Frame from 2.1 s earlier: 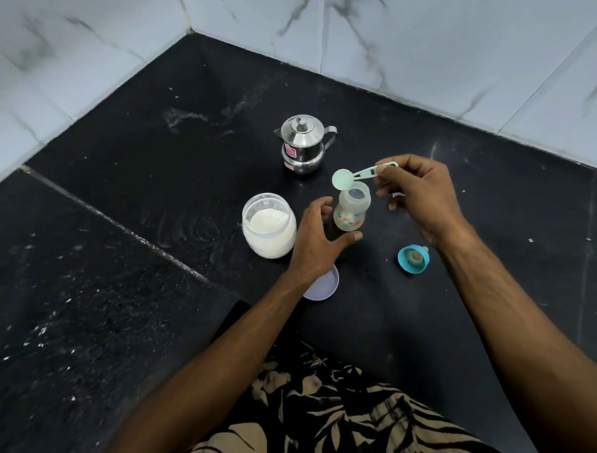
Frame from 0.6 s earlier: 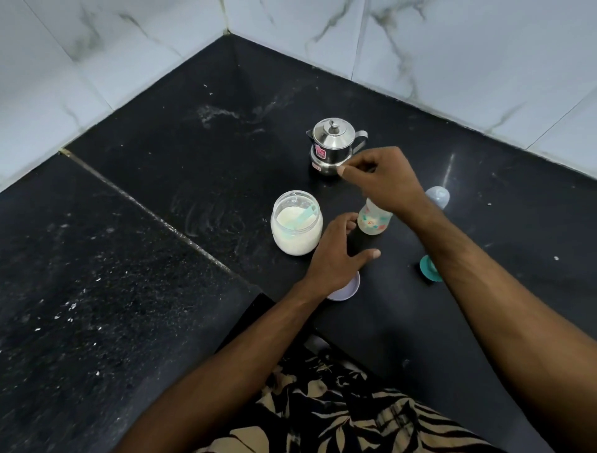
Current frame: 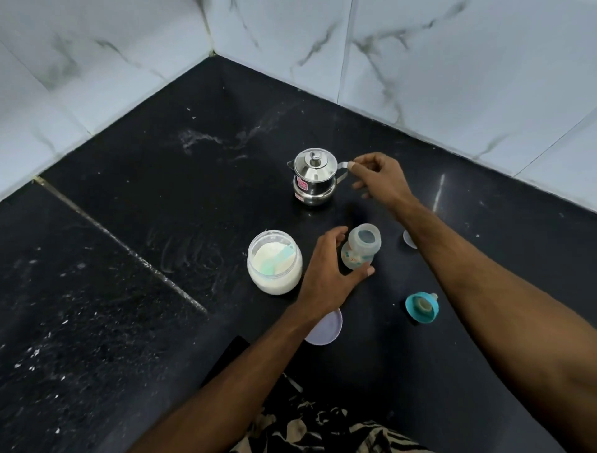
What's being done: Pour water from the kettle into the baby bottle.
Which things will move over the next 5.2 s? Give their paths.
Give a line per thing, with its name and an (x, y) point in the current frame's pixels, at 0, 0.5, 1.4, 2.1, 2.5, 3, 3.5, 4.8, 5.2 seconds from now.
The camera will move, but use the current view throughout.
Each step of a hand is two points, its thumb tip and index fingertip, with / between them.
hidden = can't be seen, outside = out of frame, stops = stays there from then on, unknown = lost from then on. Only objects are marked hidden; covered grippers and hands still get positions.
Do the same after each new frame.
small steel kettle: (314, 177) (316, 174) (379, 168) (429, 221) (429, 233) (426, 229) (423, 224) (430, 218) (433, 217)
left hand: (371, 267)/(345, 227) (379, 261)/(356, 226) stops
right hand: (349, 164)/(353, 165) (335, 159)/(343, 175) (400, 151)/(418, 171) (449, 200)/(473, 226) (445, 214)/(480, 240) (437, 210)/(466, 235) (428, 205)/(466, 229) (435, 199)/(477, 224) (438, 198)/(478, 223)

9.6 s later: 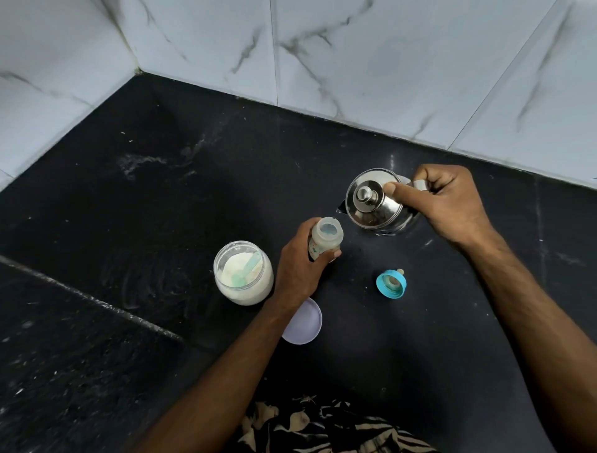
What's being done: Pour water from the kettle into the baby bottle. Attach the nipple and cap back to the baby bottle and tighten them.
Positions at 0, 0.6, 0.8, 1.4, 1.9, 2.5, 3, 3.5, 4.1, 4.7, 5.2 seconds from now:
small steel kettle: (381, 202) (376, 185) (351, 171) (296, 186) (293, 191) stops
bottle nipple with teal ring: (392, 284) (392, 284) (392, 284) (392, 284) (392, 284) (392, 284) (392, 284) (394, 283) (351, 224) (332, 231) (334, 226)
left hand: (337, 250)/(319, 219) (339, 251)/(323, 220) (338, 250)/(322, 220) (339, 248)/(326, 218) (338, 249)/(323, 219) (339, 250)/(325, 220) (338, 252)/(322, 222) (336, 253)/(323, 222) (339, 253)/(324, 222) (339, 256)/(324, 226) (342, 260)/(328, 230)
right hand: (387, 185)/(423, 203) (401, 160)/(418, 180) (373, 151)/(376, 162) (309, 169)/(316, 177) (305, 173)/(311, 183) (342, 162)/(344, 169) (392, 275)/(381, 248) (396, 296)/(381, 271) (348, 237)/(337, 208) (330, 244)/(315, 219) (324, 238)/(324, 212)

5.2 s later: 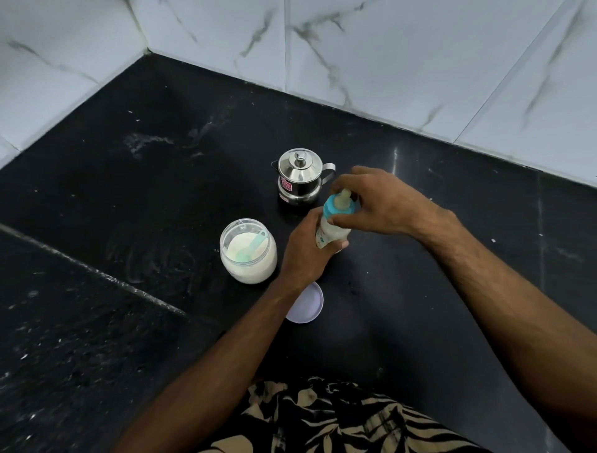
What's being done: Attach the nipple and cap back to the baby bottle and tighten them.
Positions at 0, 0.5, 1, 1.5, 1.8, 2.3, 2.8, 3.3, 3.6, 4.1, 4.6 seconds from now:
right hand: (330, 218)/(331, 194) (323, 224)/(340, 207) (322, 226)/(339, 203) (339, 230)/(337, 203) (333, 228)/(337, 201) (336, 229)/(342, 202) (342, 225)/(343, 197) (338, 228)/(340, 203) (341, 221)/(344, 194) (338, 229)/(339, 200) (332, 230)/(343, 205)

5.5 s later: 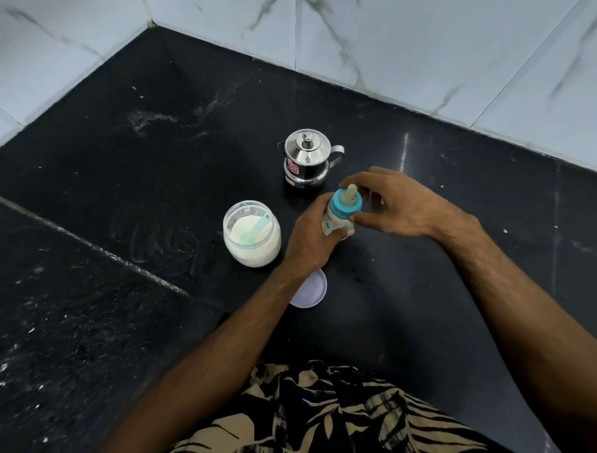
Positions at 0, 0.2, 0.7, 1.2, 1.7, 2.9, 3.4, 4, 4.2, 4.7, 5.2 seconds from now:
right hand: (348, 217)/(340, 183) (341, 219)/(355, 189) (341, 218)/(344, 168) (343, 214)/(345, 188) (336, 218)/(354, 190) (335, 220)/(351, 193) (338, 220)/(345, 184) (339, 216)/(341, 186) (334, 213)/(346, 189) (332, 210)/(348, 184) (381, 177)/(390, 167)

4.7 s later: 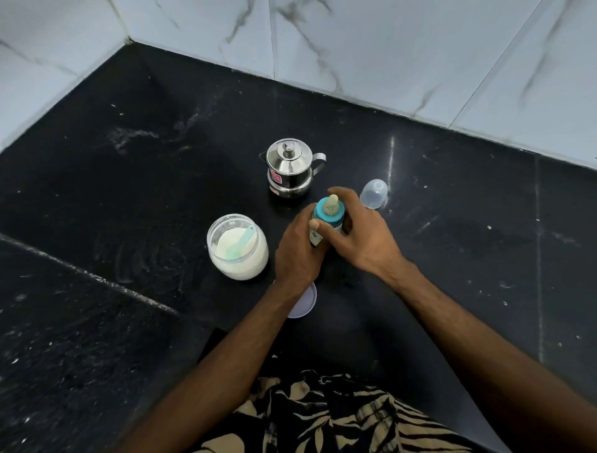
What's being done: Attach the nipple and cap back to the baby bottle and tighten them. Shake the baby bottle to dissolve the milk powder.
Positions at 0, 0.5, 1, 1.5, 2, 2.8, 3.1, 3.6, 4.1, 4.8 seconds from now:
clear patterned baby bottle: (323, 231) (324, 230) (324, 230) (323, 231) (323, 231) (325, 231) (328, 226) (361, 220) (364, 217) (368, 211)
bottle nipple with teal ring: (329, 209) (329, 211) (329, 211) (329, 211) (329, 211) (329, 212) (340, 204) (386, 183) (396, 181) (406, 184)
clear dome bottle cap: (374, 193) (375, 191) (372, 184) (334, 203) (328, 207) (328, 206) (345, 198) (398, 179) (411, 181) (423, 186)
left hand: (334, 231)/(320, 202) (339, 234)/(319, 203) (337, 236)/(318, 204) (339, 235)/(321, 206) (329, 232)/(318, 205) (321, 239)/(317, 206) (331, 236)/(321, 203) (309, 240)/(315, 231) (309, 243)/(315, 236) (302, 255)/(305, 242)
right hand: (315, 218)/(330, 191) (362, 182)/(371, 171) (358, 190)/(379, 164) (326, 215)/(334, 182) (321, 227)/(332, 184) (314, 231)/(333, 184) (321, 224)/(355, 168) (369, 197)/(404, 160) (377, 191)/(401, 168) (392, 190)/(409, 173)

